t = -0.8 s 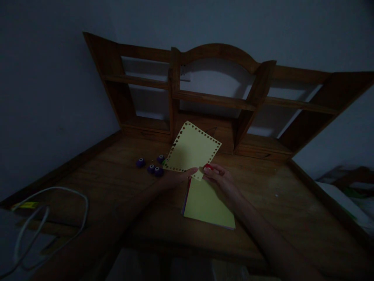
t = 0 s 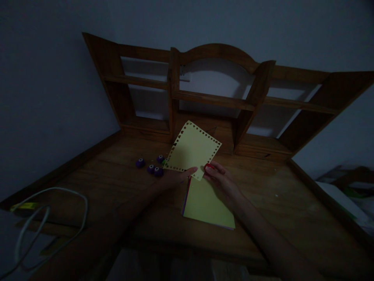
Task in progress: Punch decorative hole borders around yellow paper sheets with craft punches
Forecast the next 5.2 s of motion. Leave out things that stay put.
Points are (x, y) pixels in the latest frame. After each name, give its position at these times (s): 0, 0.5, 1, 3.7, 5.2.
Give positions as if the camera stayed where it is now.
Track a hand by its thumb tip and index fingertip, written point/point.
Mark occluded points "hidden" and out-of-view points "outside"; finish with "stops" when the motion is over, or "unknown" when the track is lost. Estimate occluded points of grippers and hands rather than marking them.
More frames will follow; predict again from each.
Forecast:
yellow paper sheet with punched border: (193, 149) (192, 149) (189, 150) hidden (209, 197)
right hand: (208, 170)/(210, 164) (210, 167)/(210, 163) (206, 170)/(208, 165) (215, 161)/(209, 163) (212, 167)/(207, 162)

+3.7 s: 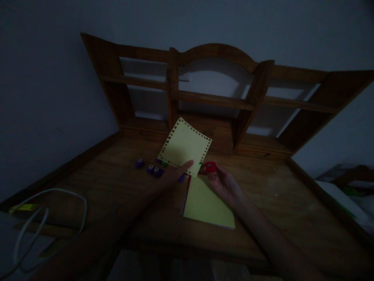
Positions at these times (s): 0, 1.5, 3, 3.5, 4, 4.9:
right hand: (215, 161)/(208, 163) (211, 167)/(207, 162) stops

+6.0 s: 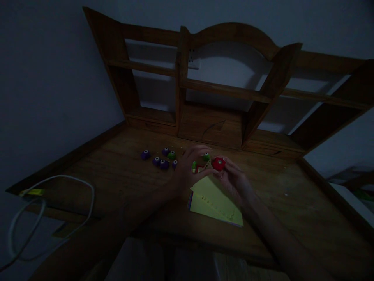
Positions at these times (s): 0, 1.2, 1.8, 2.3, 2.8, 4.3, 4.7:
red craft punch: (218, 164) (212, 166) (212, 166) (212, 165) (212, 165) (211, 178) (227, 186)
left hand: (214, 170)/(214, 154) (212, 171)/(216, 164) (210, 171)/(212, 162) (212, 171)/(218, 159) (209, 170)/(217, 160) (202, 156)/(206, 148) (201, 155)/(206, 148)
right hand: (223, 163)/(219, 159) (219, 172)/(218, 169) (219, 172)/(218, 168) (225, 172)/(222, 166) (213, 173)/(212, 164) (207, 177)/(208, 175) (218, 175)/(218, 164)

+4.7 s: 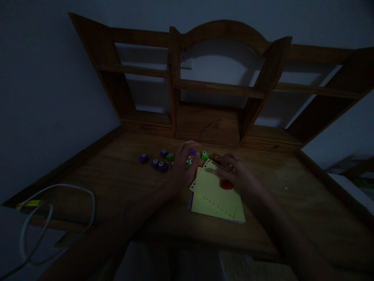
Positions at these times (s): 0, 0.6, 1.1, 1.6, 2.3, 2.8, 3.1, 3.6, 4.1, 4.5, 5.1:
red craft punch: (226, 184) (230, 193) (213, 192) (215, 168) (211, 174) (221, 158) (218, 161) (214, 163) (214, 160) stops
left hand: (198, 155)/(202, 148) (198, 155)/(202, 149) (198, 155)/(202, 149) (198, 155)/(202, 150) (197, 155)/(202, 150) (203, 158)/(205, 152) (208, 168)/(213, 162) (208, 169)/(217, 166) (208, 169)/(216, 164) stops
right hand: (217, 174)/(216, 162) (236, 204)/(224, 186) (216, 202)/(210, 190) (213, 175)/(210, 167) (211, 176)/(207, 173) (226, 155)/(224, 158) (223, 159)/(221, 160) (220, 165)/(214, 158) (220, 164)/(216, 155) stops

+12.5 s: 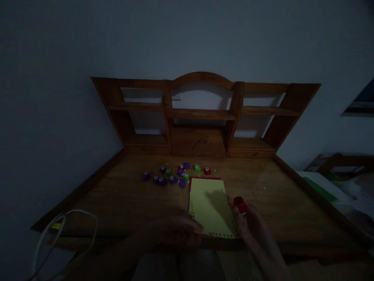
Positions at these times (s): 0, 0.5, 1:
yellow paper sheet with punched border: (210, 208) (208, 175) (192, 159)
red craft punch: (240, 205) (245, 179) (213, 165)
left hand: (202, 226)/(200, 234) (208, 186)/(206, 198) (203, 162)/(206, 172)
right hand: (244, 207)/(240, 201) (250, 181)/(249, 177) (217, 167)/(217, 164)

